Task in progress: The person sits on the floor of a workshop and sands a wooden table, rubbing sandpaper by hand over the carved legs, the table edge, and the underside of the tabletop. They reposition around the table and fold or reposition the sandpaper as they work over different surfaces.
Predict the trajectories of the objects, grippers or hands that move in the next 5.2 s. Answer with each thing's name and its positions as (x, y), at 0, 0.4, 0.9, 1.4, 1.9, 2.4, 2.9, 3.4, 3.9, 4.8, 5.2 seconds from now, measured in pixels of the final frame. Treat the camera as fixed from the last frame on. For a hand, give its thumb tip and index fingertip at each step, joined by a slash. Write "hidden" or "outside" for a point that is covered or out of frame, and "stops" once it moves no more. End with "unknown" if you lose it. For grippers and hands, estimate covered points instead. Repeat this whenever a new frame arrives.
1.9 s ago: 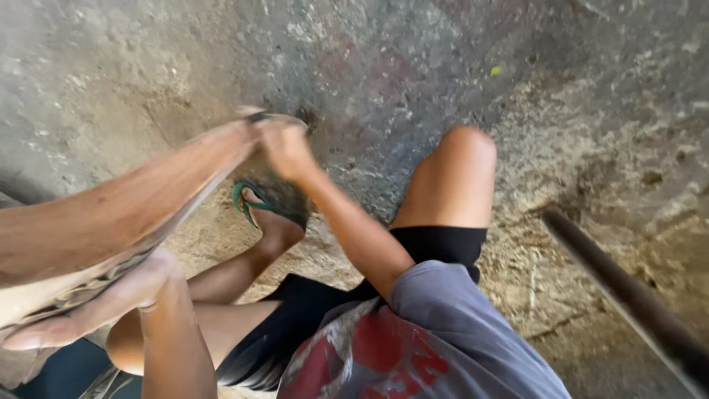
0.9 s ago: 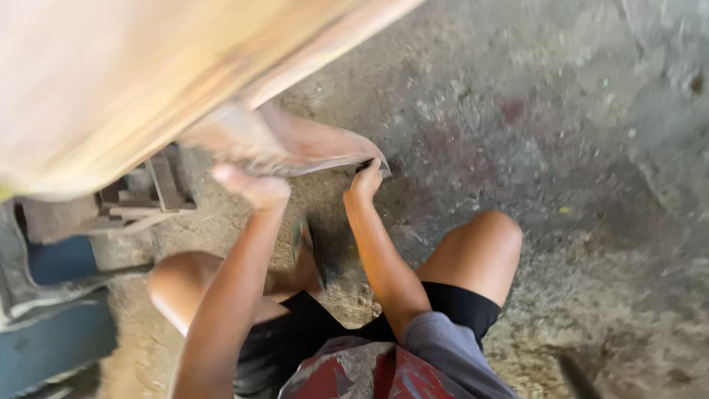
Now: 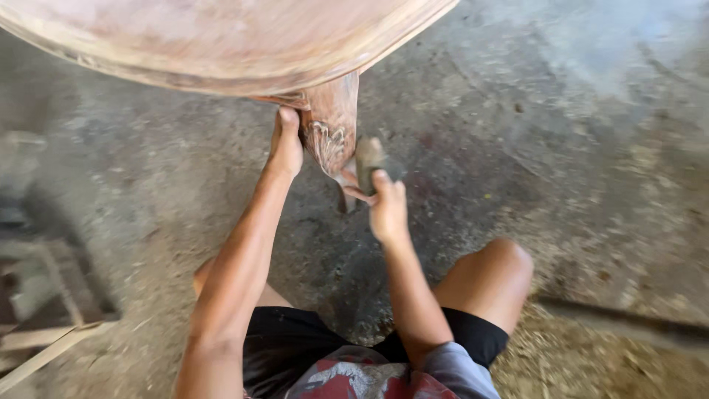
folded sandpaper: (369, 165) (343, 152) (363, 166) (331, 192) (344, 181) (328, 164) (330, 161) (322, 172) (313, 161) (356, 189) (358, 185)
left hand: (281, 111)/(308, 90) (280, 98)/(305, 104) (304, 98)/(320, 93) (301, 92)/(325, 101) (296, 94)/(324, 101) (296, 92)/(324, 98) (294, 94)/(323, 102) (292, 102)/(323, 107) (291, 101)/(321, 107) (291, 107)/(314, 105) (290, 109)/(317, 106)
right hand: (380, 173)/(369, 156) (324, 159)/(340, 135) (362, 165)/(370, 146) (332, 180)/(329, 160) (339, 176)/(336, 154) (324, 155)/(327, 142) (325, 160)/(330, 144) (324, 171)/(325, 154) (317, 171)/(321, 157) (347, 189)/(353, 167) (343, 189)/(345, 171)

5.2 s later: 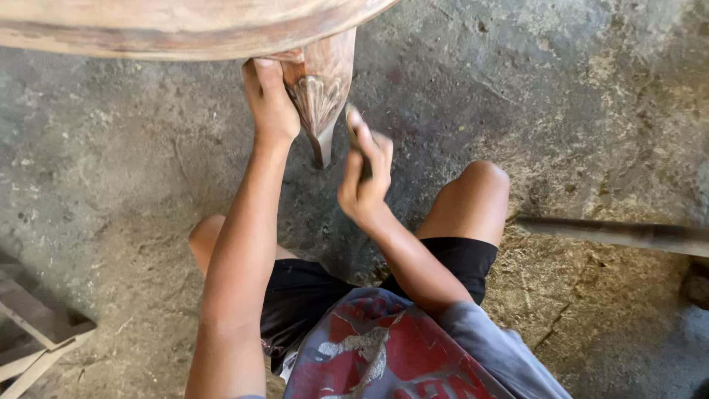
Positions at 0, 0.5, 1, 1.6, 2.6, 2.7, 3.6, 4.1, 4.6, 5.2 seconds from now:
folded sandpaper: (360, 150) (329, 167) (334, 159) (348, 126) (350, 169) (340, 157) (345, 151) (369, 139) (393, 114) (341, 125)
left hand: (259, 62)/(289, 52) (260, 61)/(284, 53) (258, 56)/(289, 50) (255, 55)/(279, 45) (253, 65)/(267, 50) (252, 64)/(268, 48) (258, 63)/(276, 52) (263, 66)/(288, 54) (263, 55)/(293, 54) (255, 56)/(296, 55)
right hand: (341, 156)/(343, 136) (330, 160)/(329, 144) (328, 143)/(327, 123) (343, 140)/(345, 121) (335, 166)/(340, 143) (335, 165)/(341, 143) (355, 147)/(348, 121) (370, 131)/(361, 98) (364, 120)/(355, 91) (332, 124)/(326, 94)

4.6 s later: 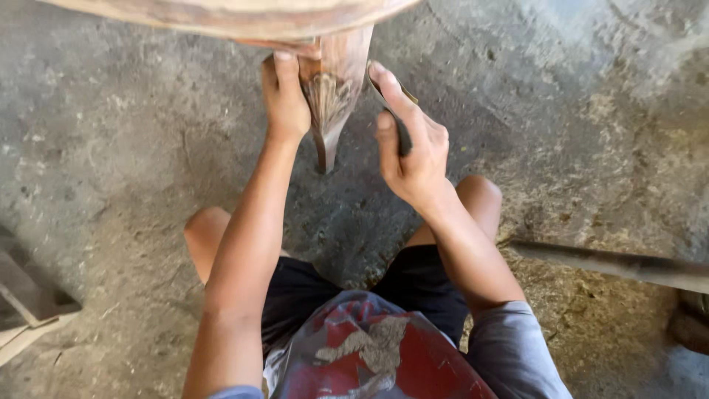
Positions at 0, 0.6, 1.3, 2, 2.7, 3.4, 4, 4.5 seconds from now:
folded sandpaper: (397, 114) (348, 119) (366, 64) (378, 82) (348, 167) (298, 189) (293, 104) (319, 100)
left hand: (282, 51)/(309, 56) (274, 51)/(312, 56) (276, 48)/(307, 47) (272, 56)/(298, 65) (349, 193)/(351, 169) (263, 187)/(290, 161) (313, 120)/(296, 103) (327, 129)/(320, 120)
right hand: (370, 118)/(364, 88) (340, 119)/(337, 88) (343, 79)/(343, 39) (381, 106)/(383, 82) (362, 168)/(351, 165) (344, 68)/(353, 26) (332, 72)/(323, 36) (383, 59)/(390, 7)

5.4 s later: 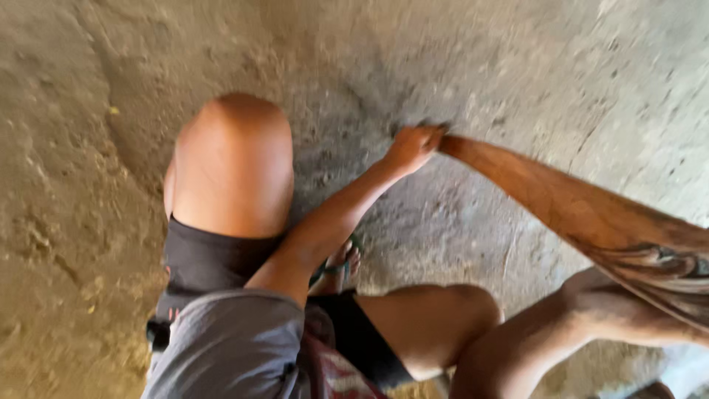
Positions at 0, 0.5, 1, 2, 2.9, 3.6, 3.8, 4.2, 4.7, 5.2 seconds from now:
folded sandpaper: (430, 130) (466, 154) (402, 126) (399, 139) (400, 136) (451, 151) (443, 147) (435, 149) (434, 154) (548, 198)
left hand: (458, 136)/(465, 129) (445, 161)/(452, 152) (411, 130)/(409, 132) (418, 138)/(423, 118) (420, 137)/(416, 121) (464, 157)/(473, 135) (465, 163)/(471, 147) (455, 160)/(456, 131) (462, 170)/(465, 153) (550, 228)/(581, 204)

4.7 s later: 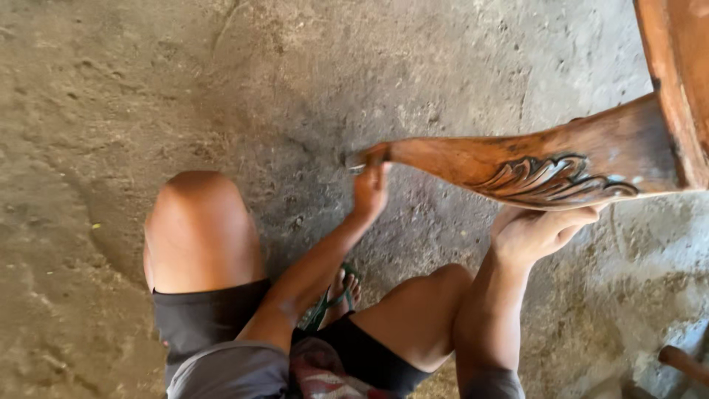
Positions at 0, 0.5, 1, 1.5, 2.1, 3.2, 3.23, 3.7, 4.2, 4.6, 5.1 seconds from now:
folded sandpaper: (368, 162) (437, 155) (528, 133) (529, 139) (508, 140) (409, 168) (415, 171) (405, 167) (397, 171) (444, 168) (432, 167)
left hand: (395, 166)/(394, 151) (452, 178)/(460, 150) (510, 188)/(530, 151) (552, 179)/(587, 135) (474, 183)/(485, 153) (418, 170)/(415, 157) (425, 176)/(422, 162) (412, 165)/(405, 151) (387, 157)/(385, 147) (427, 170)/(426, 148) (448, 194)/(456, 178)
right hand: (565, 207)/(607, 188) (539, 218)/(599, 152) (522, 220)/(576, 166) (530, 208)/(581, 154) (552, 169)/(572, 139) (560, 162)/(619, 164) (560, 163)/(619, 164) (572, 166)/(639, 157) unknown

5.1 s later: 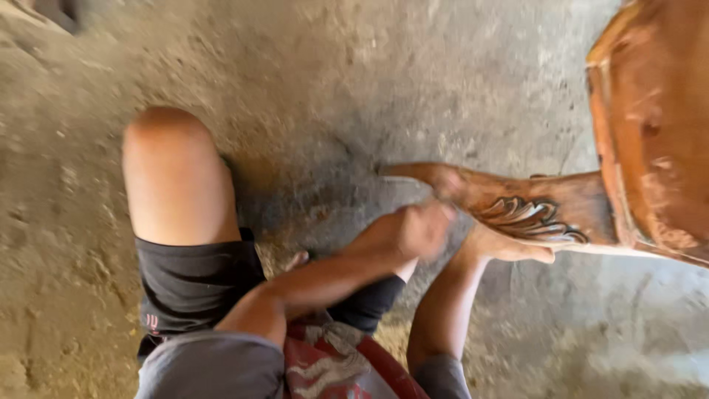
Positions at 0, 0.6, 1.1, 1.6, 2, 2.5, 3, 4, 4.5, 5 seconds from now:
folded sandpaper: (445, 191) (516, 203) (515, 186) (503, 205) (448, 205) (397, 172) (384, 222) (387, 225) (430, 195) (410, 202)
left hand: (453, 217)/(463, 206) (507, 218)/(539, 189) (508, 210)/(532, 185) (504, 252)/(534, 228) (457, 221)/(479, 216) (386, 171)/(393, 176) (373, 188)/(395, 177) (417, 196)/(491, 158) (422, 191)/(458, 184) (405, 160)/(439, 147)
right hand: (524, 201)/(555, 231) (530, 218)/(547, 192) (520, 223)/(541, 194) (505, 223)/(511, 195) (520, 232)/(525, 209) (511, 238)/(521, 221) (372, 209)/(387, 209) (392, 218)/(423, 216) (446, 195)/(459, 202) (445, 186)/(446, 206)

